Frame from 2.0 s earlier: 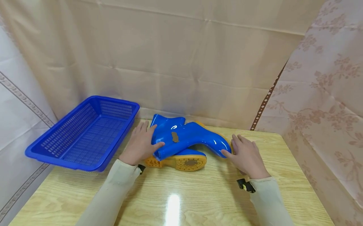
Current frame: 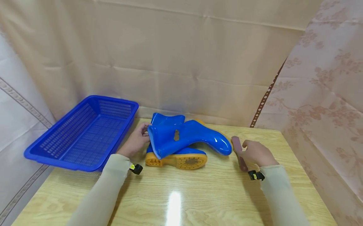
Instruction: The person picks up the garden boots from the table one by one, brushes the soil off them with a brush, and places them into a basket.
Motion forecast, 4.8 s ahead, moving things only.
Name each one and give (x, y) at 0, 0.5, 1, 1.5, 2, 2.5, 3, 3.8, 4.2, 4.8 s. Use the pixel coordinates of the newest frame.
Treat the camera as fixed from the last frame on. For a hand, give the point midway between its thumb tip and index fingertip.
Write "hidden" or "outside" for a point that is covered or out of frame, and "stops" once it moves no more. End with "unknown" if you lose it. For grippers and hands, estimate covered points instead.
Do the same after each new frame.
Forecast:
blue rubber boot with yellow sole: (186, 135) (187, 133) (194, 130) (193, 132) (192, 129) (195, 132) (198, 121) (182, 119) stops
mauve long-handled brush: (239, 152) (240, 152) (243, 154) (244, 154) (244, 152) (242, 150) (243, 147) (242, 131) (234, 114) (207, 123)
left hand: (154, 131) (161, 125) (170, 123) (171, 126) (171, 118) (178, 125) (184, 115) (168, 117) (166, 121) (169, 120)
right hand: (239, 148) (242, 161) (243, 162) (244, 161) (243, 160) (242, 158) (244, 155) (243, 142) (232, 123) (213, 131)

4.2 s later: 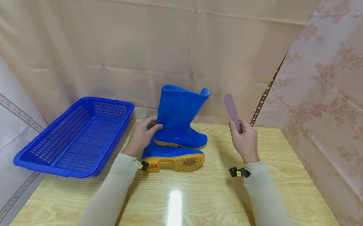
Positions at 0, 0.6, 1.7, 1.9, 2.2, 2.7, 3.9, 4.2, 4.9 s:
blue rubber boot with yellow sole: (179, 119) (180, 119) (181, 123) (184, 125) (186, 125) (183, 124) (186, 122) stops
mauve long-handled brush: (235, 117) (208, 125) (201, 125) (200, 126) (201, 127) (203, 128) (198, 129) stops
left hand: (163, 122) (165, 121) (170, 125) (172, 126) stops
right hand: (231, 123) (212, 132) (209, 132) (208, 132) (208, 131) (209, 134) (206, 133) stops

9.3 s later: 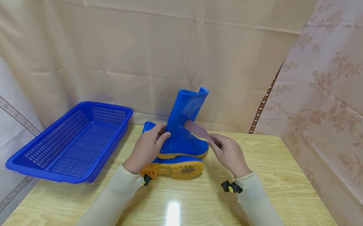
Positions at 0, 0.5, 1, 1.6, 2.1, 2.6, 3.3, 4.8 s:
blue rubber boot with yellow sole: (182, 126) (182, 125) (181, 128) (178, 123) (172, 115) (179, 124) (177, 126) (181, 124)
mauve long-handled brush: (203, 133) (204, 130) (203, 131) (207, 129) (211, 128) (209, 128) (207, 131) (216, 126)
left hand: (171, 131) (170, 131) (169, 132) (163, 127) (160, 122) (170, 132) (166, 133) (183, 137)
right hand: (208, 140) (209, 139) (208, 141) (211, 139) (214, 137) (213, 137) (212, 139) (218, 135)

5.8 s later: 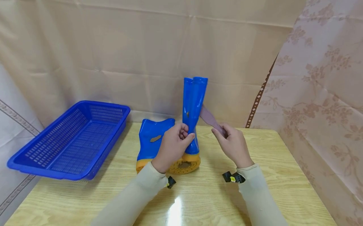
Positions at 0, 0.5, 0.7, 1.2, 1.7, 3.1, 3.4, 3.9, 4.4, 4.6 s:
blue rubber boot with yellow sole: (192, 119) (191, 121) (191, 121) (191, 122) (195, 112) (185, 125) stops
mauve long-handled brush: (213, 122) (214, 123) (214, 123) (214, 123) (223, 121) (231, 112) (210, 121) (205, 123) stops
left hand: (191, 132) (177, 123) (176, 117) (182, 122) (178, 115) (173, 129) (174, 126) (175, 124) (179, 126) (178, 127)
right hand: (214, 131) (214, 130) (214, 131) (214, 131) (221, 127) (228, 122) (214, 128) (210, 128) stops

